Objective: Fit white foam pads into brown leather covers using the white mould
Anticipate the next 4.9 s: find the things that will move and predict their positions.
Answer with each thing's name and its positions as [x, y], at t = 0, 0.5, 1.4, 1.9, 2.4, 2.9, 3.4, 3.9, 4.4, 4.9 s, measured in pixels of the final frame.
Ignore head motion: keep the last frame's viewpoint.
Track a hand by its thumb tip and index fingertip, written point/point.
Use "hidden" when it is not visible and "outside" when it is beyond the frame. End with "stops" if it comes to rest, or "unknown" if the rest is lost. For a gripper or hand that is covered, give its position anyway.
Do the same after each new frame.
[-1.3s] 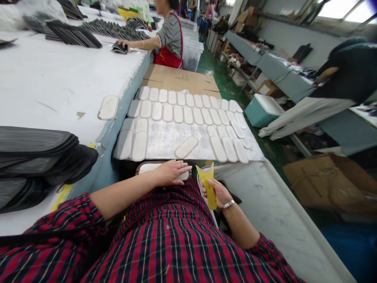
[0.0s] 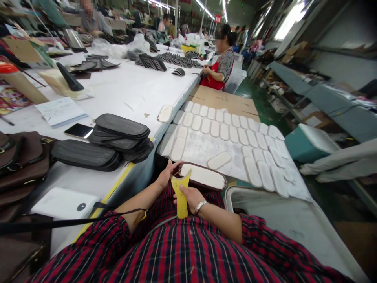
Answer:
yellow plastic scraper: [181, 193] [205, 187] [192, 190] [177, 189] [177, 190] [182, 192] [227, 205] [208, 196] [218, 184] [242, 165]
left hand: [171, 160]/[183, 161] [180, 179]/[183, 173] [177, 170]/[180, 168] [178, 154]/[190, 161] [184, 155]/[192, 163] [197, 163]/[192, 165] [185, 171]/[186, 162] [191, 177]/[187, 162] [190, 175]/[185, 161] [191, 176]/[188, 158]
right hand: [180, 185]/[179, 190] [204, 180]/[202, 187] [188, 187]/[189, 194] [178, 183]/[174, 187] [178, 183]/[175, 187] [185, 184]/[182, 187] [226, 199]/[226, 206] [207, 191]/[208, 200] [221, 181]/[217, 190] [242, 170]/[246, 170]

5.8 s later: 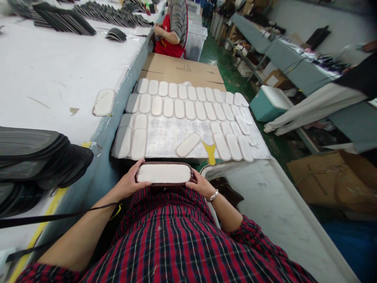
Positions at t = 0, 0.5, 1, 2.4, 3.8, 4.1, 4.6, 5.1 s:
brown leather pouch: [164, 175] [167, 176] [174, 176] [174, 176] hidden hidden hidden hidden
brown oval leather cover: hidden hidden hidden outside [165, 171] stops
left hand: [150, 182]/[143, 159] [133, 176]/[133, 162] [106, 206]/[111, 189] outside [137, 172]/[132, 182] stops
right hand: [187, 185]/[187, 169] [192, 164]/[189, 163] [184, 158]/[182, 152] [188, 148]/[192, 142] [185, 170]/[188, 173] [185, 169]/[188, 175] stops

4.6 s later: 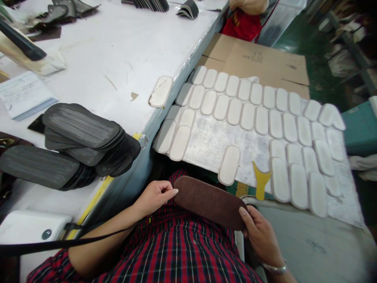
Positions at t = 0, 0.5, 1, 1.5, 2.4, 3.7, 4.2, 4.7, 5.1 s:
left hand: [177, 190]/[169, 198] [178, 189]/[169, 199] [180, 190]/[169, 198] [179, 190]/[167, 198] [179, 188]/[170, 198] [209, 211]/[208, 195] [227, 227]/[230, 210] [226, 227]/[232, 209] [219, 226]/[224, 206]
right hand: [240, 210]/[239, 218] [240, 209]/[242, 220] [241, 211]/[245, 223] [245, 210]/[247, 223] [241, 210]/[245, 226] [244, 212]/[245, 224] [246, 215]/[246, 223] [247, 216]/[248, 227] [256, 221]/[250, 229]

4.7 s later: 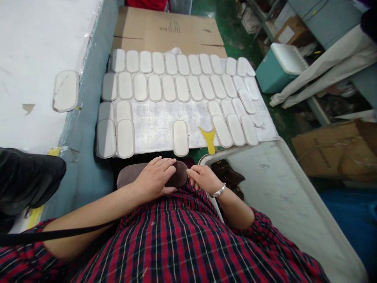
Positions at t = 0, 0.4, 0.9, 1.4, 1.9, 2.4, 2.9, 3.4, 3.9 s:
left hand: [174, 188]/[175, 172] [168, 191]/[168, 173] [163, 191]/[165, 172] [162, 191]/[165, 173] [170, 188]/[170, 171] [169, 192]/[170, 172] [173, 191]/[177, 181] [173, 196]/[182, 184] [120, 170]/[122, 155]
right hand: [187, 171]/[190, 179] [195, 171]/[194, 179] [175, 177]/[181, 184] [184, 174]/[189, 183] [184, 173]/[189, 181] [185, 174]/[190, 183] [185, 175]/[189, 182] [185, 168]/[190, 167] [181, 164]/[183, 166]

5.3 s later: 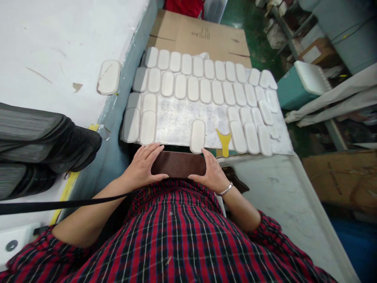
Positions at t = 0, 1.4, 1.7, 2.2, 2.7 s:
left hand: [167, 176]/[164, 147] [150, 155]/[155, 151] [144, 167]/[150, 158] [144, 169]/[150, 157] [148, 171]/[154, 157]
right hand: [190, 177]/[202, 150] [191, 161]/[193, 149] [173, 183]/[175, 157] [149, 190]/[141, 159] [185, 188]/[182, 167]

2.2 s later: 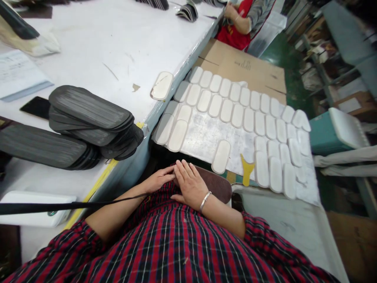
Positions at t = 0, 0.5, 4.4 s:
right hand: [174, 197]/[176, 166] [208, 207]/[211, 185] unknown

